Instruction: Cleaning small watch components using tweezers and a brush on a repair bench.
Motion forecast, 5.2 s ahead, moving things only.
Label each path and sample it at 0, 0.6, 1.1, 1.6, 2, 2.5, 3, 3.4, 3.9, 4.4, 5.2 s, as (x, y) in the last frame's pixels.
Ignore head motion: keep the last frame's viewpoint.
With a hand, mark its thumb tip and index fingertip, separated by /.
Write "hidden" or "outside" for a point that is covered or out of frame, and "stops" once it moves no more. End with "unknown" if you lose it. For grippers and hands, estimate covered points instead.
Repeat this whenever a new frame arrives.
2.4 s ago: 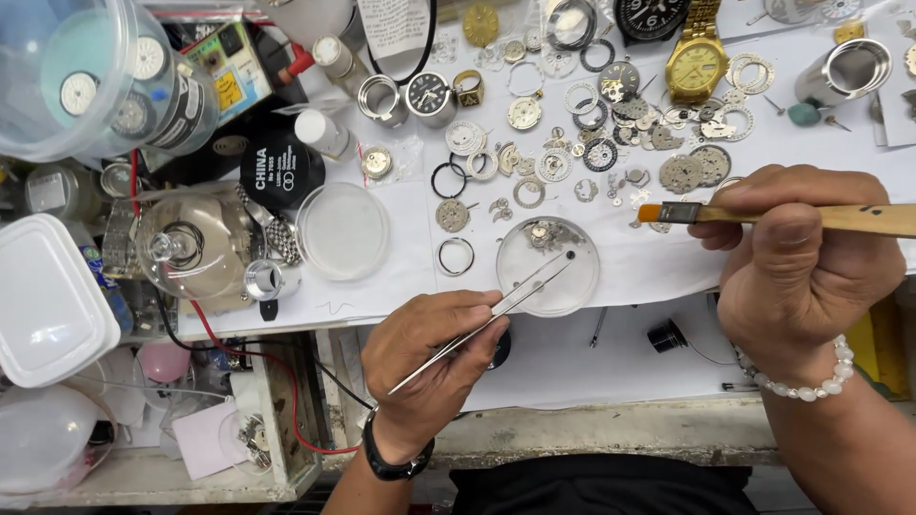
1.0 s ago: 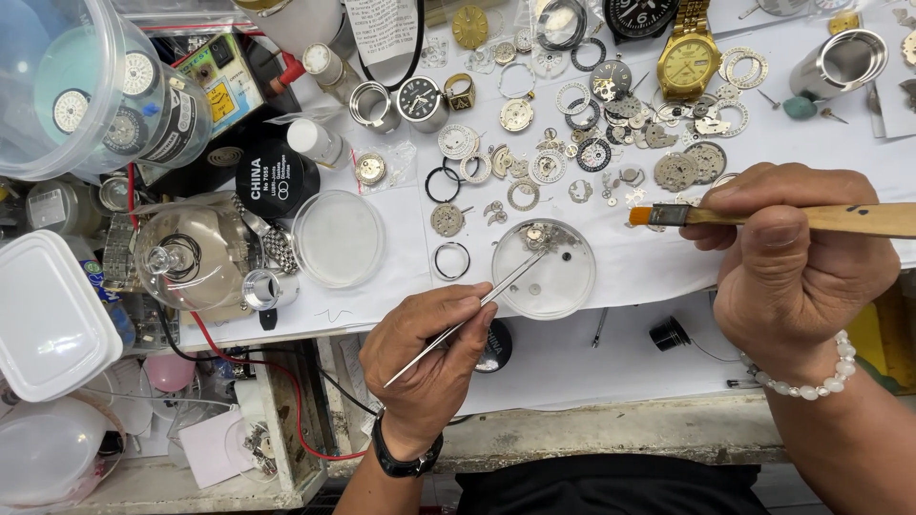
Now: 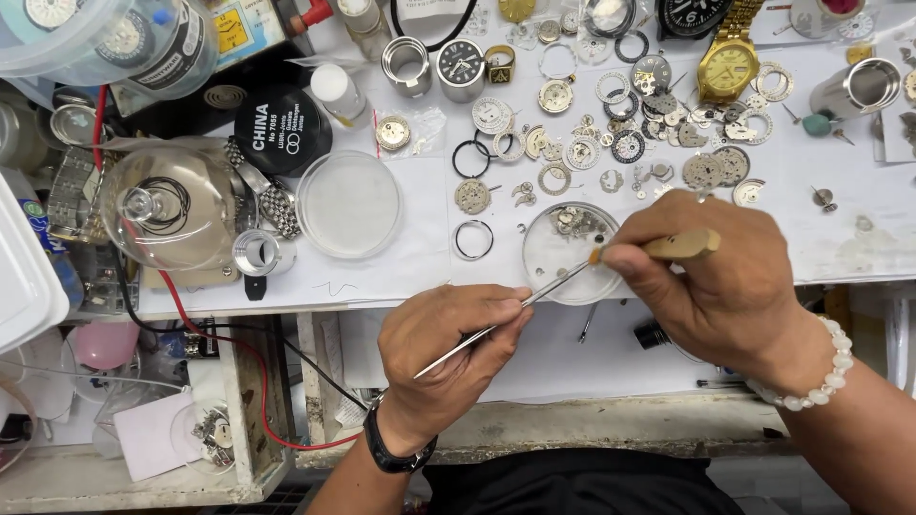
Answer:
metal tweezers: (501, 320) (510, 327) (504, 329) (505, 319) (505, 317) (545, 343) (590, 258) (602, 232) (528, 286) (537, 323) (558, 328)
wooden-handled brush with orange bristles: (654, 249) (658, 266) (641, 268) (654, 249) (655, 252) (740, 223) (914, 190) outside (834, 209) (822, 212) (844, 210)
left hand: (527, 311)/(517, 307) (534, 315)/(523, 313) (534, 315)/(527, 313) (529, 308)/(519, 307) (528, 308)/(518, 306) (549, 343)/(551, 342) (617, 257)/(613, 240) (625, 238)/(622, 213) (551, 286)/(540, 273) (537, 317)/(548, 319) (555, 330)/(560, 335)
right hand: (618, 258)/(621, 250) (625, 268)/(631, 262) (606, 272)/(619, 263) (611, 252)/(618, 237) (613, 254)/(621, 243) (700, 227)/(680, 217) outside/(849, 182) outside/(847, 185) outside/(827, 205) (909, 208)/(823, 207) (913, 206)/(831, 201)

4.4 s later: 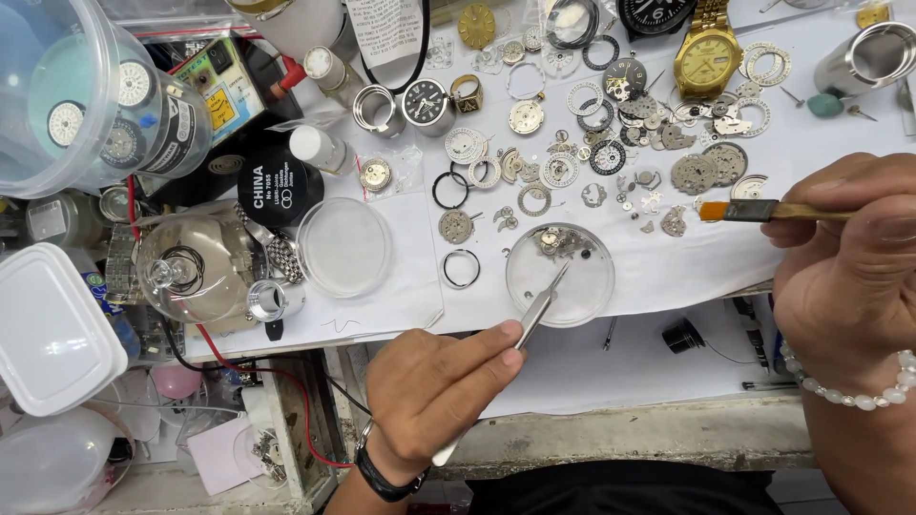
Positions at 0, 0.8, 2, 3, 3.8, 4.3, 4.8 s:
metal tweezers: (507, 358) (524, 362) (460, 356) (469, 340) (475, 344) stops
wooden-handled brush with orange bristles: (819, 212) (831, 214) (644, 244) (648, 249) (614, 265) (617, 265) (641, 275)
left hand: (507, 351)/(515, 354) (523, 365)/(526, 370) (488, 348)/(469, 341) (498, 328)/(481, 326) (501, 327)/(488, 332) (505, 334)/(494, 324) (513, 331)/(500, 328)
right hand: (910, 206)/(826, 203) (900, 210)/(824, 202) (603, 255)/(609, 248) (611, 260)/(616, 253) (579, 284)/(583, 269) (582, 283)/(586, 268) (603, 295)/(608, 278)

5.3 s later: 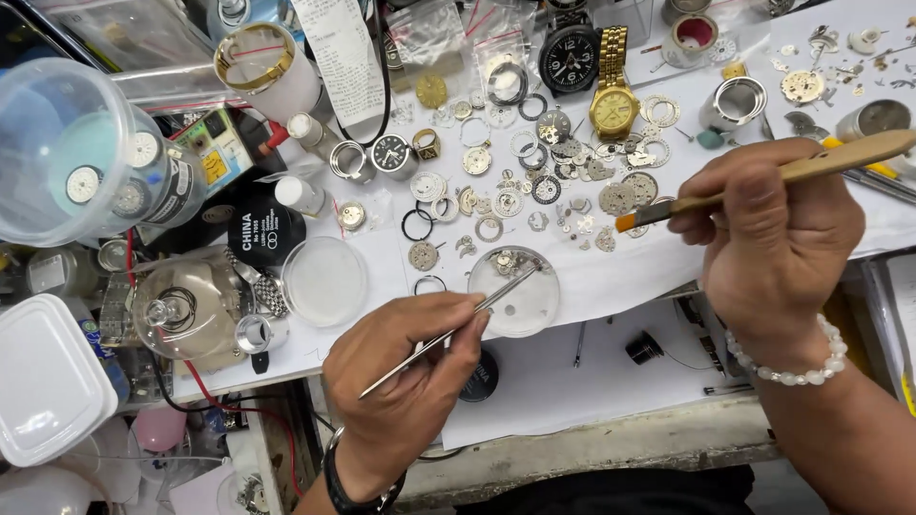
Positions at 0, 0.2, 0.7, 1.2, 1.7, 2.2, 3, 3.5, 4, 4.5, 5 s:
metal tweezers: (449, 332) (497, 286) (537, 244) (439, 360) (448, 368) (440, 361) (523, 272) (507, 277) (440, 347) (448, 349) (455, 345)
wooden-handled brush with orange bristles: (766, 182) (778, 189) (789, 191) (708, 238) (657, 259) (560, 287) (773, 189) (755, 205) (680, 244) (684, 262) (660, 261)
left hand: (486, 315)/(470, 307) (531, 276)/(517, 270) (564, 239)/(554, 226) (473, 350)/(451, 337) (473, 359)/(460, 352) (463, 347)/(454, 347) (552, 264)/(543, 260) (540, 271)/(526, 257) (471, 331)/(454, 322) (471, 334)/(454, 332) (477, 330)/(459, 326)
right hand: (757, 170)/(705, 185) (775, 173)/(719, 189) (785, 173)/(727, 192) (742, 235)/(693, 226) (630, 264)/(610, 251) (530, 301)/(541, 297) (766, 175)/(715, 191) (735, 194)/(701, 201) (647, 241)/(635, 234) (652, 262)/(633, 247) (632, 264)/(618, 244)

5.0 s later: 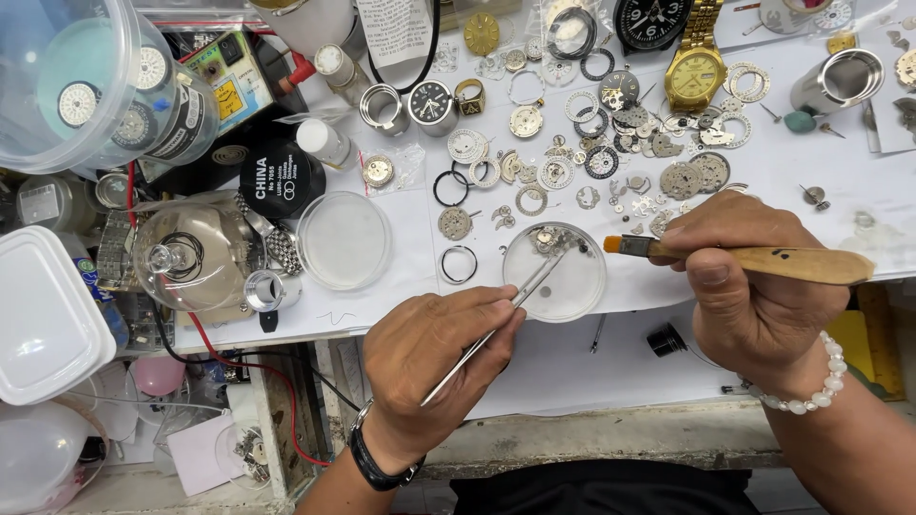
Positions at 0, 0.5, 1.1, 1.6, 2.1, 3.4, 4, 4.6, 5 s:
metal tweezers: (494, 328) (480, 345) (475, 349) (481, 352) (483, 355) (481, 356) (483, 355) (475, 349) (471, 348)
wooden-handled brush with orange bristles: (739, 257) (671, 271) (616, 264) (624, 263) (620, 272) (605, 273) (603, 266) (618, 254) (634, 263)
left hand: (518, 314)/(503, 308) (507, 330)/(496, 327) (502, 331)/(487, 328) (509, 336)/(497, 334) (512, 337)/(497, 337) (510, 337)/(498, 338) (510, 339)/(498, 340) (502, 335)/(487, 332) (498, 332)/(482, 330)
right hand: (706, 257)/(686, 233) (627, 278)/(615, 263) (584, 272)/(592, 260) (588, 268)/(598, 265) (585, 280)/(594, 270) (570, 283)/(583, 269) (568, 274)/(583, 264) (589, 260)/(595, 251) (599, 271)/(606, 268)

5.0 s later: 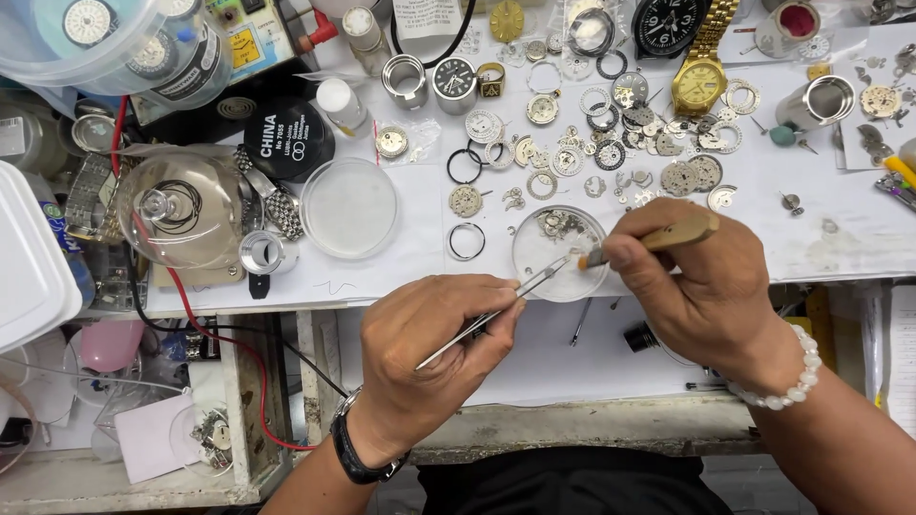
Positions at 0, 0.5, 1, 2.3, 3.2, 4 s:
metal tweezers: (492, 313) (504, 319) (517, 329) (508, 319) (520, 345) (528, 341)
wooden-handled brush with orange bristles: (648, 243) (645, 246) (635, 251) (643, 251) (657, 265) (646, 265)
left hand: (517, 300)/(507, 294) (531, 320)/(525, 301) (517, 322)/(537, 323) (540, 313)/(524, 300) (553, 326)/(537, 320) (552, 317)/(546, 323)
right hand: (617, 248)/(619, 248) (616, 251)/(611, 247) (614, 250)/(605, 255) (612, 258)/(603, 251) (625, 271)/(613, 265) (612, 271)/(624, 260)

